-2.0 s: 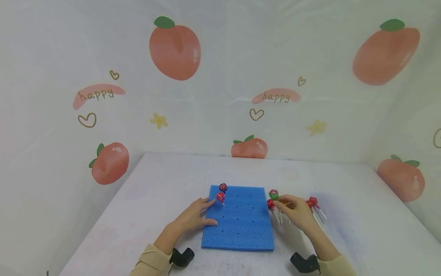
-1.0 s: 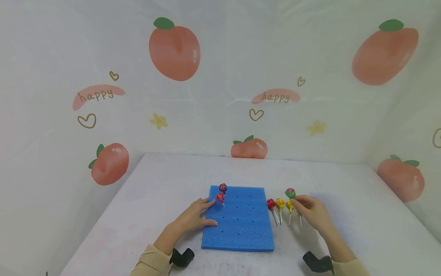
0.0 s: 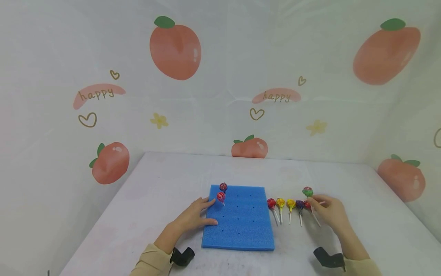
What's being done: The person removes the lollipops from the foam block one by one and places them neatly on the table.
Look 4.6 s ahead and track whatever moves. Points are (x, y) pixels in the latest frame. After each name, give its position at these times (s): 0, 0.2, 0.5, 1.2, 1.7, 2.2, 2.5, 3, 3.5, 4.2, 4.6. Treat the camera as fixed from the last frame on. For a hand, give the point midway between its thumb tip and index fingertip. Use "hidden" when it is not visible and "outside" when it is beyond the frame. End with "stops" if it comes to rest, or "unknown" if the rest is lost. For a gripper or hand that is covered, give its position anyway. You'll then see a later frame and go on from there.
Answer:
green-wrapped lollipop: (307, 192) (310, 192) (315, 192) (325, 194) (327, 195) (324, 199) (323, 200) stops
right hand: (310, 200) (312, 201) (317, 200) (328, 201) (330, 203) (328, 207) (326, 209) (325, 212) (325, 212) (326, 205) (304, 198)

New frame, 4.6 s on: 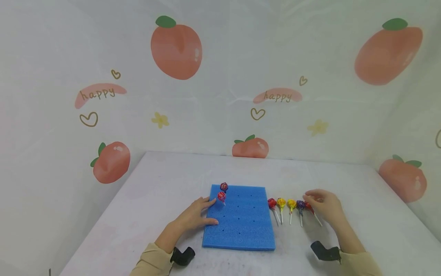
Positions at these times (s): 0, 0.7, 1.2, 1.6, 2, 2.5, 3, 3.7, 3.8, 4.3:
pink-wrapped lollipop: (221, 195) (221, 195) (221, 195) (221, 195) (223, 199) (224, 194) (234, 193) (247, 193) (249, 193) (259, 192)
right hand: (304, 198) (246, 202) (224, 203) (220, 205) (220, 203) (221, 200) (230, 200) (244, 200) (246, 201) (255, 199)

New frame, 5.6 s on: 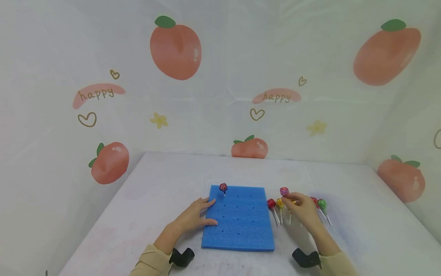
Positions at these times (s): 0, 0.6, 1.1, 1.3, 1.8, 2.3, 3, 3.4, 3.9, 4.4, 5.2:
pink-wrapped lollipop: (284, 192) (292, 193) (301, 192) (306, 193) (315, 194) (326, 195) (333, 199) (332, 200) stops
right hand: (282, 200) (290, 201) (301, 201) (305, 202) (315, 202) (328, 203) (336, 206) (334, 208) (333, 210) stops

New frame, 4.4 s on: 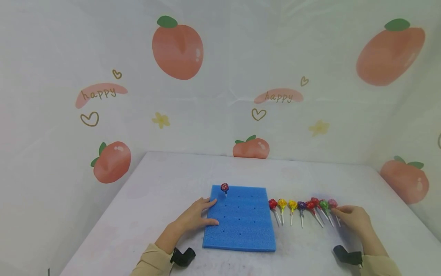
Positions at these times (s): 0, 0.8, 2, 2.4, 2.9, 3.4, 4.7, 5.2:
right hand: (335, 212) (334, 212) (328, 203) (313, 200) (293, 200) (274, 200) (228, 195) (223, 193)

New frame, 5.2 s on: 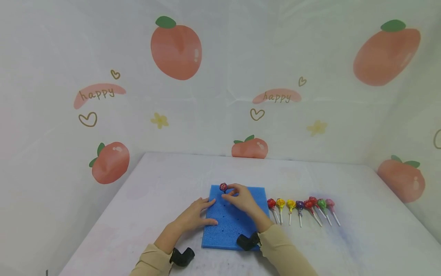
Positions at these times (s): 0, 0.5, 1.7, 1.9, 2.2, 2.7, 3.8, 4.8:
purple lollipop with red logo: (223, 187) (224, 188) (233, 186) (236, 186) (238, 187) (248, 188) (276, 188) (301, 189)
right hand: (222, 193) (221, 194) (229, 193) (232, 193) (235, 195) (245, 195) (274, 196) (301, 198)

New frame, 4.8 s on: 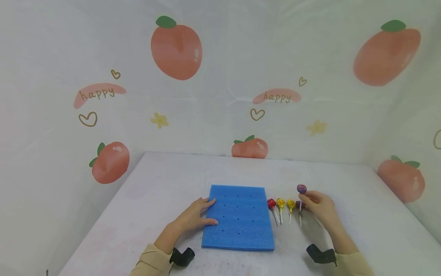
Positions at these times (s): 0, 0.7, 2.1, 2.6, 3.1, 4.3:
purple lollipop with red logo: (301, 189) (326, 193) hidden hidden (338, 202) hidden
right hand: (301, 198) (327, 199) unknown

